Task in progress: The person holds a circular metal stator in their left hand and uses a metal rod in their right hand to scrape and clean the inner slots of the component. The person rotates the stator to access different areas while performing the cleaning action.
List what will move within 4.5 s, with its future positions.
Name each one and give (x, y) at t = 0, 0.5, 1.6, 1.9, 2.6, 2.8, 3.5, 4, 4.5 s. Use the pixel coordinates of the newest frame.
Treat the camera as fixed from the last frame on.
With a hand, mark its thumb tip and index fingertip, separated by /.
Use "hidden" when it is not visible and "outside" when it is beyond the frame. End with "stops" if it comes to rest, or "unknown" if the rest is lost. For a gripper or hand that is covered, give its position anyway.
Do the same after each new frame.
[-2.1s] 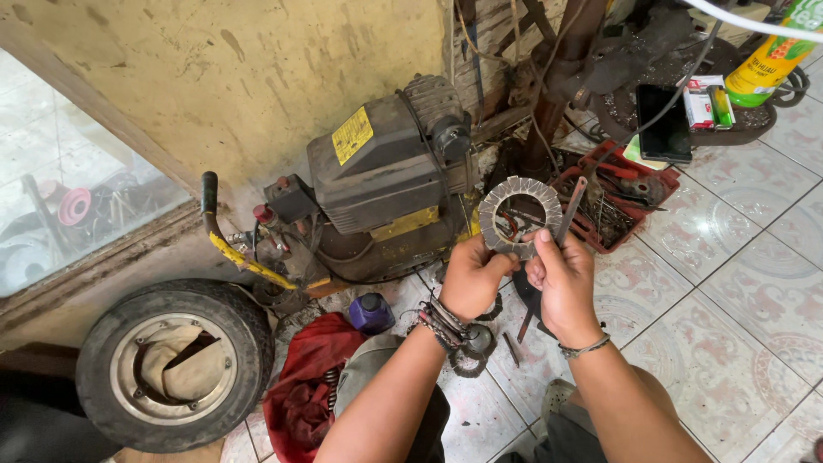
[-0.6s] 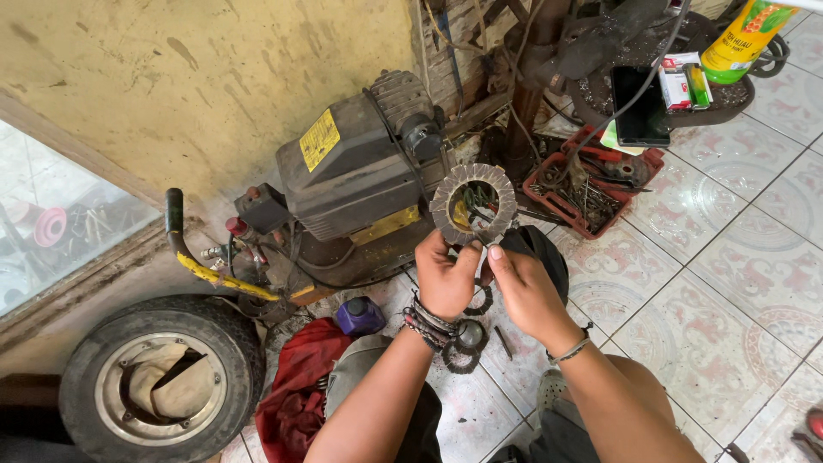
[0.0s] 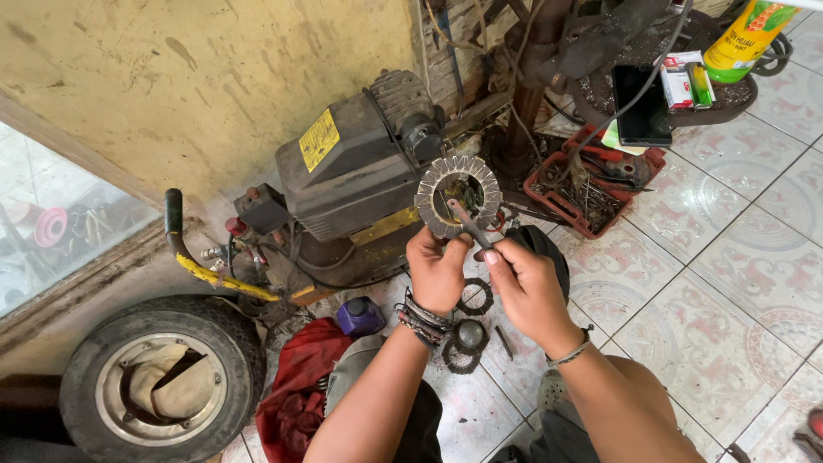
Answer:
grooved metal ring (clutch plate): (458, 198) (463, 200) (467, 203) (463, 203) (458, 200) (465, 205) (489, 208) (484, 206) (465, 200)
thin flat metal blade: (476, 233) (487, 242) (486, 243) (485, 247) (482, 248) (484, 249) (539, 238) (528, 225) (486, 247)
left hand: (463, 235)/(466, 237) (466, 237)/(471, 238) (468, 238)/(473, 243) (464, 237)/(471, 242) (459, 239)/(462, 241) (466, 243)/(469, 246) (474, 245)/(481, 244) (482, 247)/(485, 238) (462, 237)/(469, 232)
right hand: (493, 255)/(481, 266) (494, 251)/(482, 271) (493, 249)/(492, 279) (494, 250)/(494, 281) (492, 250)/(494, 282) (492, 248)/(489, 279) (514, 236)/(512, 256) (516, 237)/(509, 261) (496, 251)/(491, 280)

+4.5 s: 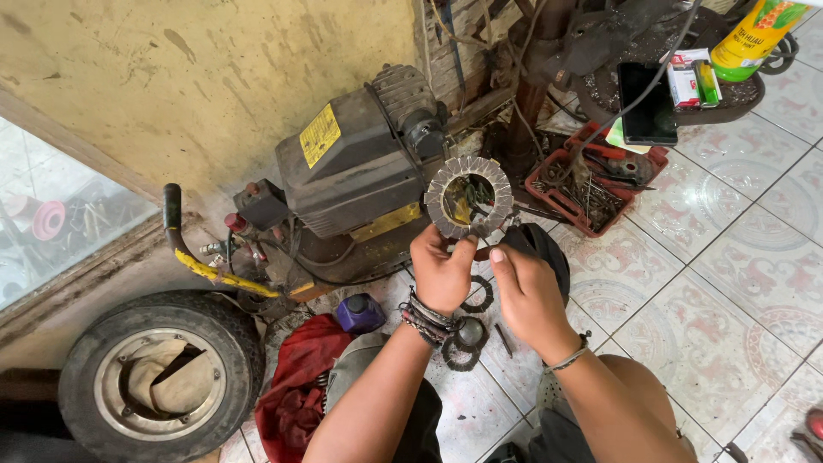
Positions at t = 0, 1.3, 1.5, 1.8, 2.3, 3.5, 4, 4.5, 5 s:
grooved metal ring (clutch plate): (468, 198) (470, 203) (440, 190) (446, 191) (468, 203) (478, 208) (475, 209) (464, 194) (460, 188)
thin flat metal blade: (489, 246) (484, 245) (476, 254) (476, 252) (482, 246) (491, 250) (491, 250) (483, 226) (521, 234)
left hand: (465, 235)/(472, 230) (470, 241)/(476, 234) (448, 227)/(451, 220) (452, 228)/(455, 220) (466, 245)/(470, 235) (474, 253)/(479, 244) (476, 250)/(480, 242) (467, 234)/(470, 231) (450, 221)/(463, 229)
right hand: (499, 250)/(493, 279) (491, 251)/(486, 260) (487, 257)/(481, 265) (487, 255)/(481, 261) (488, 249)/(483, 256) (499, 256)/(495, 266) (498, 255)/(494, 268) (505, 248)/(496, 255) (531, 263)/(526, 224)

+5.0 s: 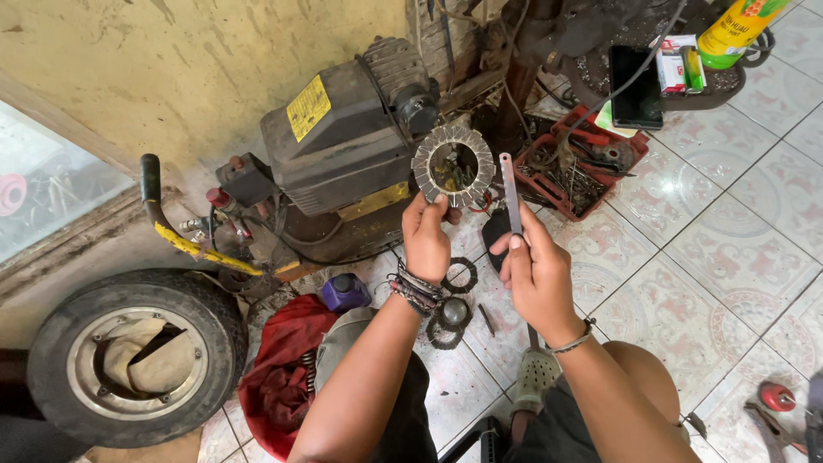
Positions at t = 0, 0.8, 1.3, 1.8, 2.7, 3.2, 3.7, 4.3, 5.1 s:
grooved metal ring (clutch plate): (453, 166) (463, 170) (457, 149) (447, 157) (461, 173) (457, 164) (465, 169) (477, 176) (480, 178)
thin flat metal blade: (513, 212) (491, 201) (503, 207) (499, 232) (475, 226) (472, 222) (474, 220) (477, 210) (477, 207)
left hand: (441, 199)/(454, 208) (449, 200)/(460, 204) (455, 179)/(461, 186) (436, 181)/(450, 193) (448, 205)/(461, 224) (445, 198)/(461, 216) (445, 202)/(467, 220) (456, 207)/(473, 229) (456, 212)/(470, 234)
right hand: (521, 241)/(518, 202) (505, 236)/(500, 192) (507, 232)/(511, 195) (502, 258)/(505, 224) (494, 280)/(484, 242) (495, 275)/(482, 233) (497, 275)/(477, 233) (499, 267)/(480, 222) (498, 266)/(481, 220)

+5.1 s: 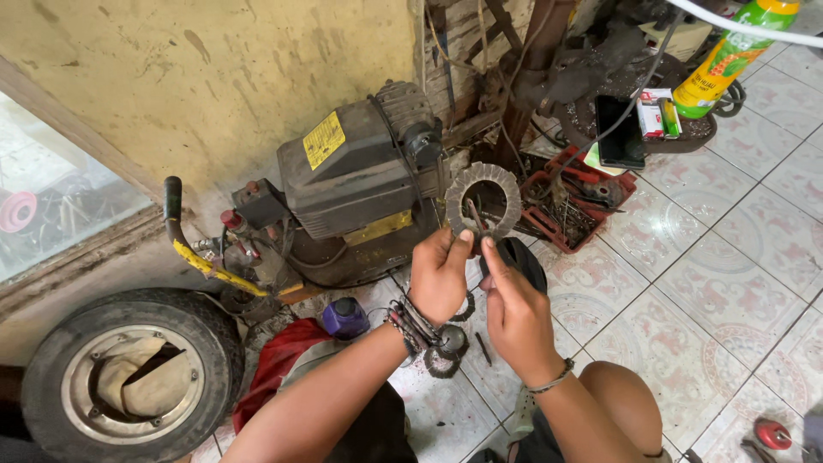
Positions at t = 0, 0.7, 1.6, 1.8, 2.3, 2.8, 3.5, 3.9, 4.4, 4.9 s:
grooved metal ring (clutch plate): (484, 202) (471, 191) (475, 197) (474, 193) (489, 204) (487, 201) (530, 197) (514, 198) (493, 196) (498, 198)
thin flat metal blade: (481, 228) (481, 236) (481, 234) (480, 233) (485, 220) (488, 226) (534, 231) (516, 232) (499, 238) (500, 237)
left hand: (461, 232)/(474, 253) (452, 221)/(474, 239) (457, 223)/(476, 243) (455, 222)/(473, 240) (468, 233)/(479, 252) (466, 229)/(477, 250) (504, 226)/(515, 246) (493, 226)/(504, 248) (474, 224)/(490, 244) (476, 228)/(486, 250)
right hand: (500, 283)/(485, 240) (503, 292)/(483, 249) (502, 289)/(486, 246) (499, 285)/(485, 239) (501, 270)/(485, 223) (502, 280)/(487, 233) (549, 293)/(537, 244) (533, 289)/(519, 243) (517, 293)/(502, 249) (520, 290)/(504, 246)

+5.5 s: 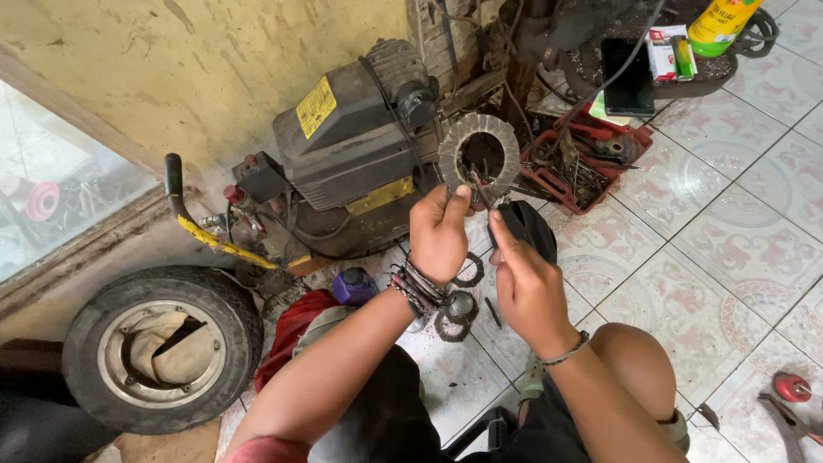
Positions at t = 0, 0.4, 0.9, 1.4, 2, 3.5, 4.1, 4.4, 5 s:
grooved metal ring (clutch plate): (480, 156) (492, 165) (479, 159) (473, 154) (475, 156) (484, 161) (471, 154) (467, 152) (451, 142)
left hand: (460, 188)/(477, 209) (470, 198)/(480, 220) (458, 192)/(473, 211) (449, 189)/(466, 208) (458, 190)/(472, 212) (459, 193)/(473, 214) (453, 186)/(473, 207) (448, 186)/(467, 205) (434, 177)/(455, 192)

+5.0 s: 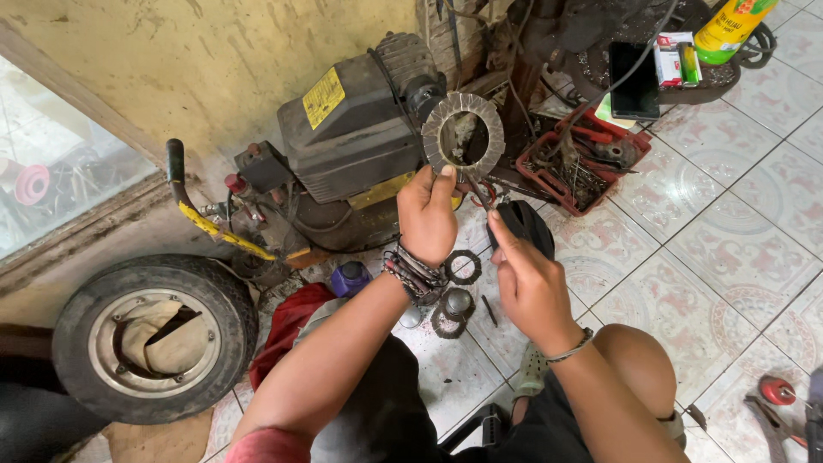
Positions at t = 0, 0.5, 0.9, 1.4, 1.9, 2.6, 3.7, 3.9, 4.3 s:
grooved metal ring (clutch plate): (463, 136) (501, 154) (477, 143) (470, 141) (489, 151) (482, 148) (487, 147) (477, 142) (463, 137)
thin flat metal blade: (481, 198) (507, 191) (494, 197) (482, 199) (490, 193) (489, 193) (506, 199) (511, 187) (488, 200)
left hand: (444, 170)/(464, 187) (464, 182)/(478, 191) (455, 177)/(476, 194) (451, 173)/(471, 189) (469, 180)/(490, 199) (468, 178)/(480, 200) (456, 179)/(471, 184) (450, 179)/(456, 198) (446, 171)/(467, 186)
right hand: (511, 257)/(491, 217) (528, 246)/(517, 207) (517, 254)/(502, 212) (507, 258)/(488, 216) (508, 250)/(495, 205) (503, 251)/(491, 205) (520, 249)/(511, 209) (527, 243)/(519, 204) (514, 255)/(494, 215)

